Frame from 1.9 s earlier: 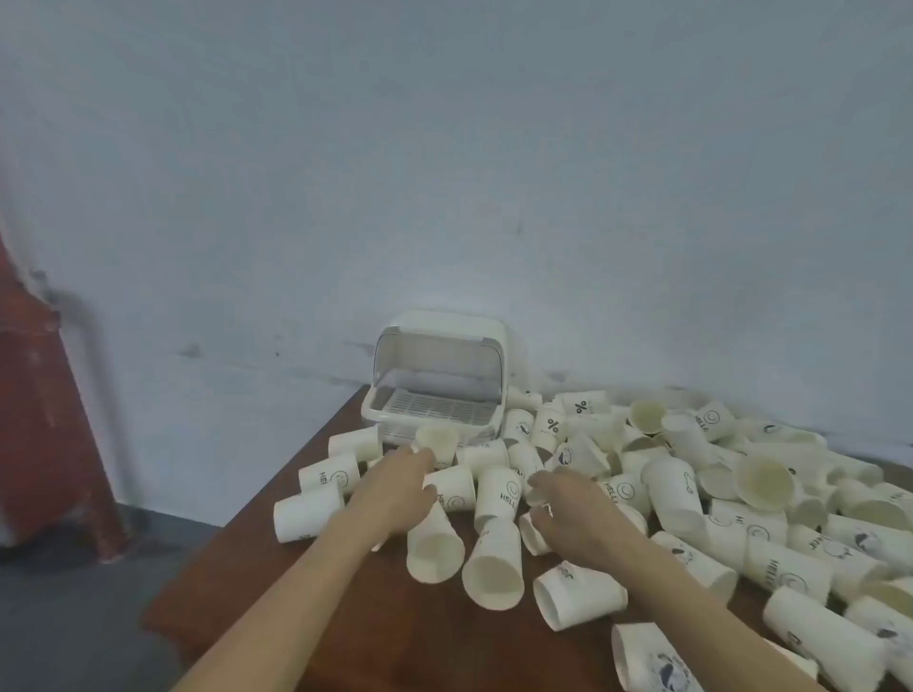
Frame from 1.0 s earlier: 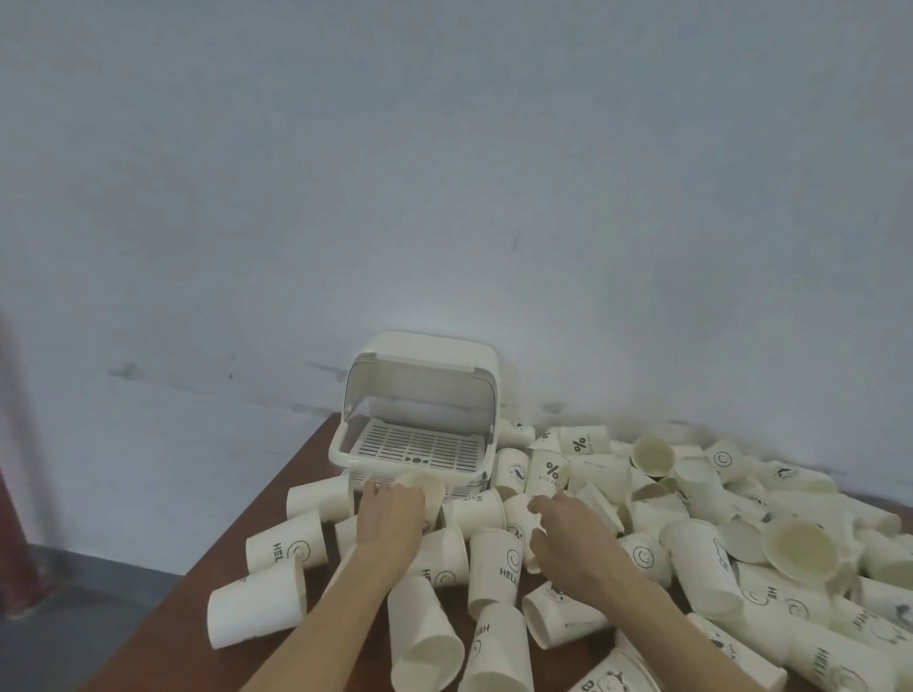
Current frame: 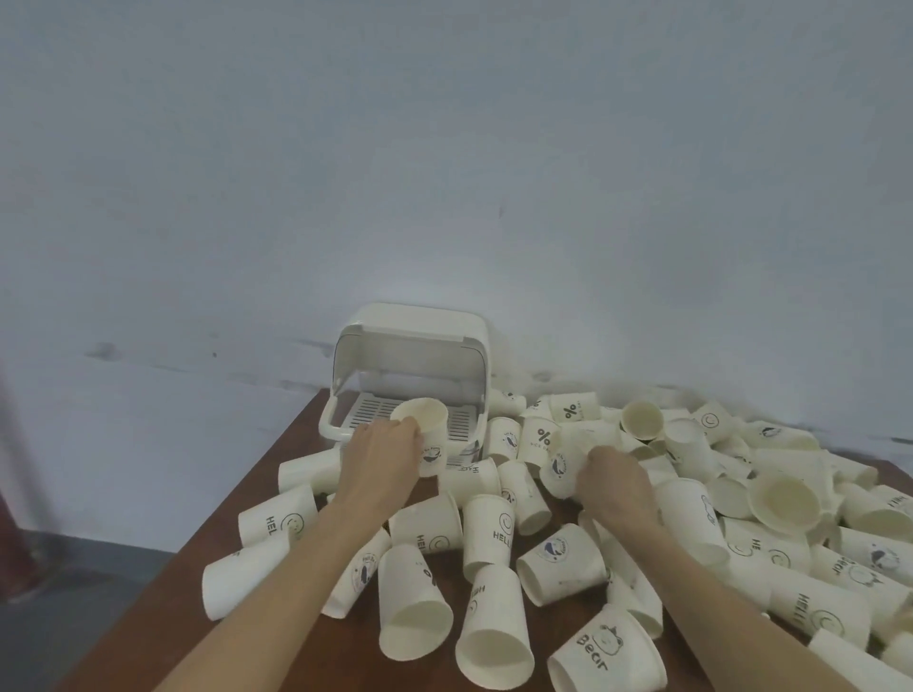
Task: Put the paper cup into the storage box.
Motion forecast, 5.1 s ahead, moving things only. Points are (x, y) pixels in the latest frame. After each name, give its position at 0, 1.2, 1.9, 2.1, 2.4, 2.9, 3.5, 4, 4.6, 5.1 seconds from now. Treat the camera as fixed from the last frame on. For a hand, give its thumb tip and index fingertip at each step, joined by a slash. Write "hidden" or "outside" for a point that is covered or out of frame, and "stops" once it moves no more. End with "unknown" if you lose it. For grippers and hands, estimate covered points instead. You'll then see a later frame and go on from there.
white paper cup with blue logo: (424, 434) (370, 412) (378, 416) stops
white paper cup with blue logo: (569, 462) (423, 421) stops
white paper cup with blue logo: (357, 574) (357, 574) (357, 574) (357, 574) (357, 574) (357, 574) (357, 574) (348, 564) (446, 476) (572, 471)
left hand: (413, 425)/(407, 442) (352, 424)/(357, 416) (350, 423)/(361, 410) (352, 425)/(362, 412) (356, 434)/(365, 407) (394, 445)/(405, 427) (365, 522)/(373, 508) (354, 513)/(348, 517) (435, 447)/(425, 456) (583, 447)/(557, 453)
right hand: (601, 473)/(593, 477) (431, 439)/(431, 432) (433, 430)/(430, 435) (429, 428)/(427, 430) (425, 443)/(422, 412) (505, 462)/(484, 431) (509, 488)/(484, 459) (503, 488)/(477, 463) (548, 478)/(523, 451) (645, 484)/(621, 458)

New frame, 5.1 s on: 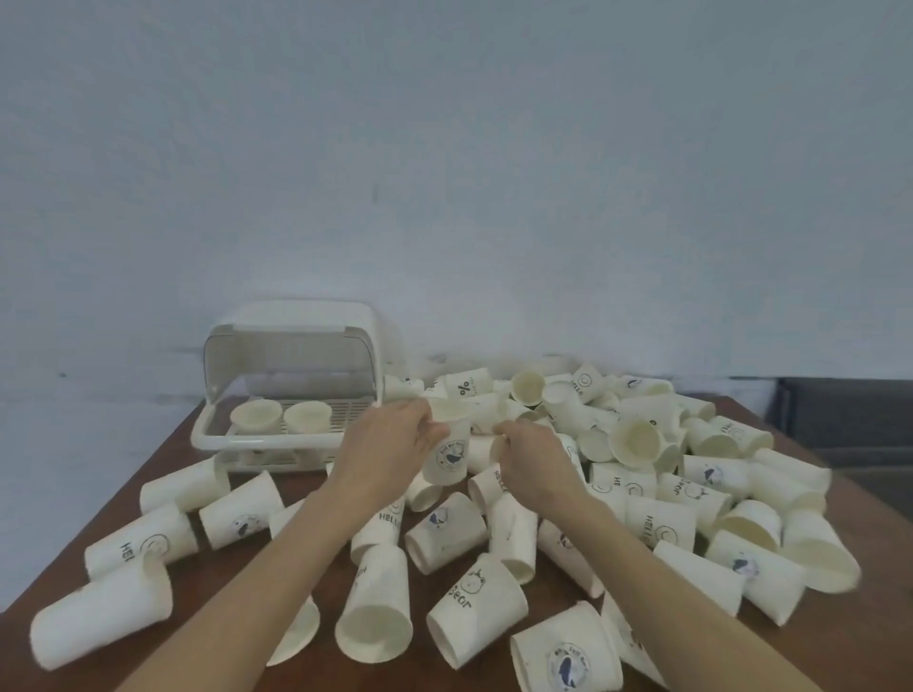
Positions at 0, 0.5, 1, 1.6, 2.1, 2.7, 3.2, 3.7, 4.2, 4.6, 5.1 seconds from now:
white paper cup with blue logo: (447, 442) (511, 434) (503, 448) (437, 435) (325, 417) (228, 413) (217, 414) (217, 378) (243, 382) (258, 398) (261, 412)
white paper cup: (638, 441) (638, 441) (642, 437) (549, 381) (406, 384) (321, 380) (312, 393) (313, 409) stops
left hand: (447, 418)/(427, 427) (516, 427)/(504, 436) (503, 437)/(492, 446) (435, 428)/(421, 440) (320, 414)/(309, 432) (217, 413)/(214, 430) (207, 413)/(205, 428) (207, 386)/(203, 399) (231, 387)/(228, 396) (245, 398)/(244, 406) (235, 432)/(253, 417)
right hand: (514, 444)/(495, 424) (622, 455)/(603, 440) (677, 467)/(660, 465) (576, 431)/(568, 430) (422, 418)/(427, 431) (337, 394)/(335, 405) (326, 405)/(322, 406) (332, 429)/(324, 414) (330, 423)/(328, 433) stops

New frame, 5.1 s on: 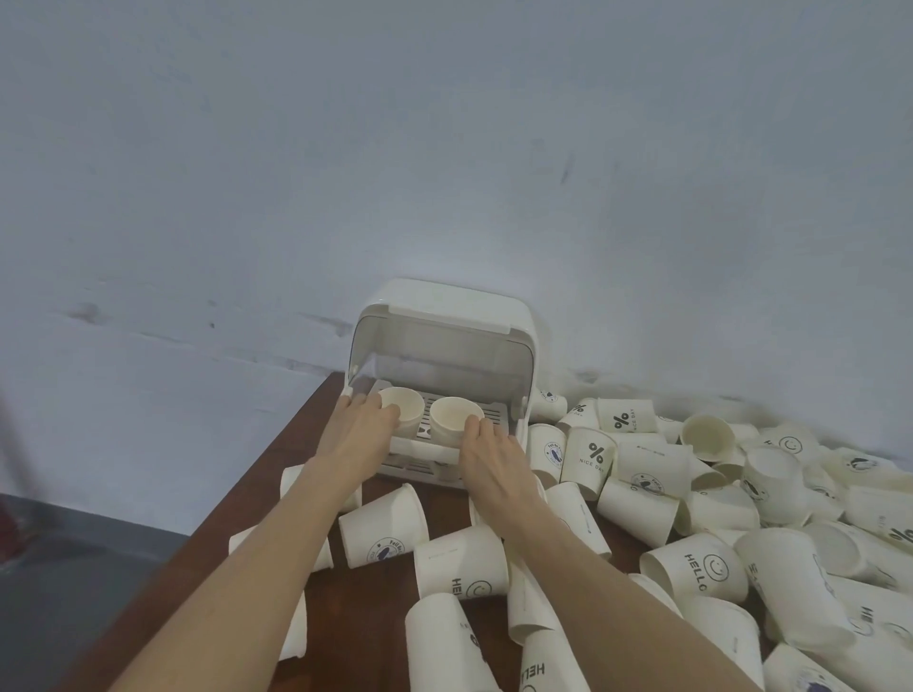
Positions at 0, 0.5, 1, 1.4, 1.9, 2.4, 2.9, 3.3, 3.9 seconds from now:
white paper cup with blue whale logo: outside outside outside outside outside outside outside outside (537, 552)
white paper cup with blue whale logo: outside outside outside outside outside outside outside outside (627, 512)
left hand: (373, 428)/(391, 413) (408, 454)/(408, 433) (498, 582)/(498, 545) outside outside outside outside outside (556, 635)/(527, 624)
right hand: (485, 445)/(477, 450) (480, 457)/(478, 426) (610, 524)/(580, 465) outside outside outside outside outside (690, 581)/(682, 581)

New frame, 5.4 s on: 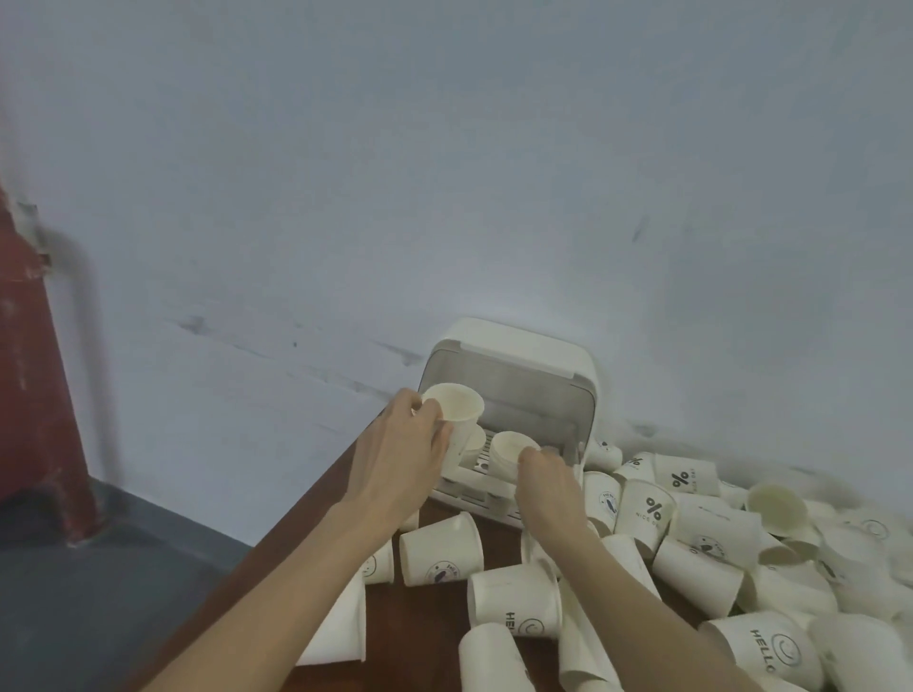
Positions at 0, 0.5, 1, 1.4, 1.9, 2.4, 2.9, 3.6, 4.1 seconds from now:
white paper cup with blue whale logo: (452, 419) (462, 390) (472, 416) (458, 436) stops
white paper cup with blue logo: (441, 551) (441, 551) (441, 551) (441, 551) (441, 551) (441, 551) (441, 551) (462, 534) (520, 527)
left hand: (444, 417)/(434, 415) (457, 395)/(448, 401) (464, 415)/(456, 419) (453, 435)/(452, 431) (461, 442)/(460, 439) (450, 460)/(466, 429) (439, 522)/(492, 494) (446, 496)/(459, 487) (506, 489)/(498, 494)
right hand: (538, 479)/(527, 470) (532, 491)/(523, 471) (525, 484)/(525, 467) (523, 481)/(526, 465) (523, 486)/(524, 468) (521, 477)/(526, 464) (544, 493)/(559, 428) (575, 496)/(553, 461) (603, 510)/(590, 498)

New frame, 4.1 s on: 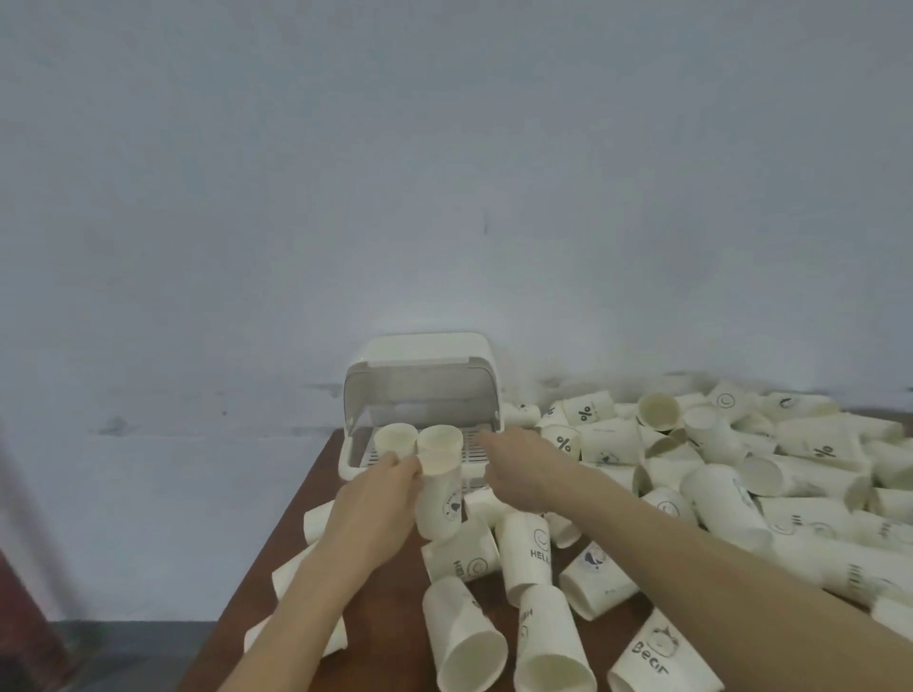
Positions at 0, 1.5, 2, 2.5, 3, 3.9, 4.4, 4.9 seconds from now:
white paper cup with blue logo: (439, 495) (792, 492) outside (909, 448) (819, 384) (763, 378) (687, 395) (570, 414)
HELLO smiley paper cup: (729, 399) (729, 399) (729, 399) (729, 399) (729, 393) (728, 381) (688, 362) (601, 385)
left hand: (418, 469)/(417, 476) (749, 474)/(738, 474) (878, 490)/(857, 495) (877, 441)/(859, 448) (791, 385)/(778, 390) (739, 374)/(723, 379) (666, 390)/(653, 393) (553, 406)/(543, 409)
right hand: (497, 458)/(489, 453) (839, 487)/(801, 472) outside outside/(898, 441) (798, 403)/(773, 393) (769, 371)/(758, 380) (722, 357)/(709, 355) (632, 377)/(623, 375)

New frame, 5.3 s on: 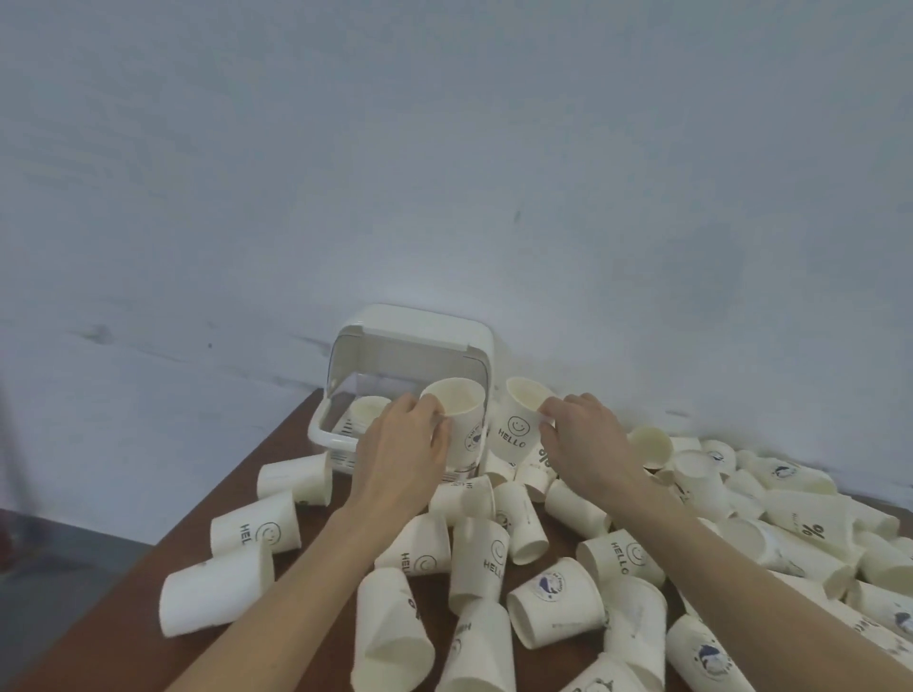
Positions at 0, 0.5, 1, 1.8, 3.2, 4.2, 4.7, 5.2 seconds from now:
white paper cup with blue logo: (455, 419) (363, 426) (356, 424) (349, 364) (360, 409) (354, 407) (356, 408) (348, 412)
HELLO smiley paper cup: (519, 418) (439, 386) (419, 411) (416, 420) (411, 419) stops
left hand: (444, 413)/(438, 414) (358, 413)/(351, 417) (349, 414)/(343, 417) (341, 368)/(338, 370) (344, 406)/(344, 414) (327, 423)/(340, 415) (335, 412)/(342, 411) (349, 451)/(357, 429)
right hand: (550, 413)/(545, 418) (461, 390)/(461, 406) (445, 412)/(445, 425) (417, 451)/(425, 421) (424, 446)/(427, 435) (425, 449)/(421, 431) (424, 449)/(422, 416) (435, 465)/(422, 423)

